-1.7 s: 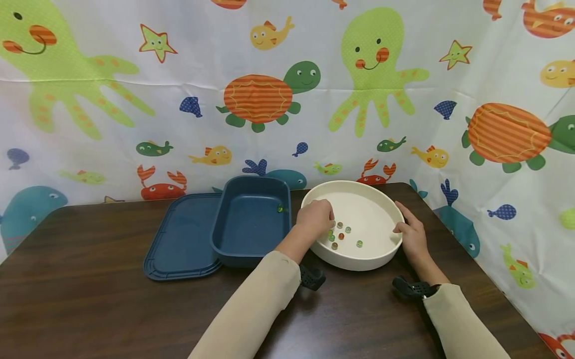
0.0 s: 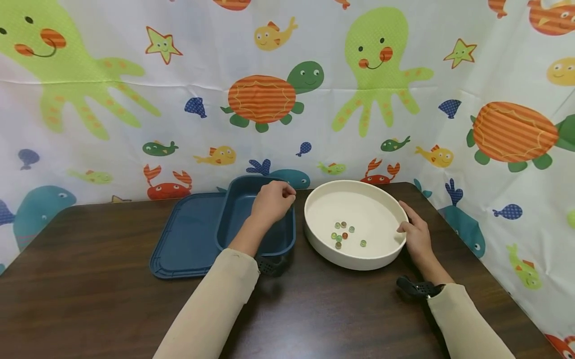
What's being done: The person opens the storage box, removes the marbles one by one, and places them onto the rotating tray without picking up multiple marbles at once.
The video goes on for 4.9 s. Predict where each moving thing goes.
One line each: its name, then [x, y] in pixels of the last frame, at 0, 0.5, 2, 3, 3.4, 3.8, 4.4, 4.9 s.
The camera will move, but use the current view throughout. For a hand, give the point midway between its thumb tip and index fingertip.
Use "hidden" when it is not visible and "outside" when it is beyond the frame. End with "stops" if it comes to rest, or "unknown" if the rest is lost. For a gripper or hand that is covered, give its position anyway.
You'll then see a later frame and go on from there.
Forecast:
yellow-green glass marble: hidden hidden hidden [310, 199] [335, 206] [337, 212] [339, 220] [339, 220]
left hand: [278, 194] [268, 206] [266, 209] [291, 199] [316, 206] [320, 214] [319, 216] [318, 200]

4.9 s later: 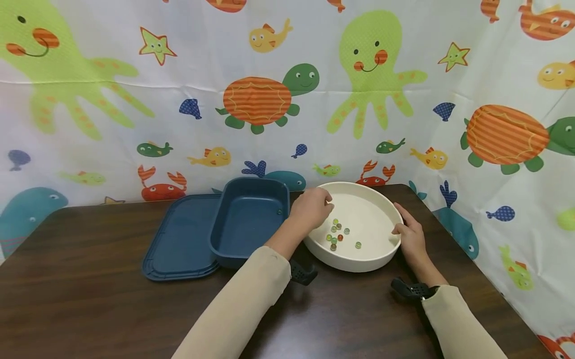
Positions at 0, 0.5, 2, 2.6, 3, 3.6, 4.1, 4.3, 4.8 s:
blue-green glass marble: [279, 212] hidden [279, 211] [281, 188] [307, 185] hidden hidden hidden [329, 221]
left hand: [313, 202] [277, 186] [263, 209] [264, 189] [289, 186] [309, 207] [309, 219] [309, 220] [312, 209]

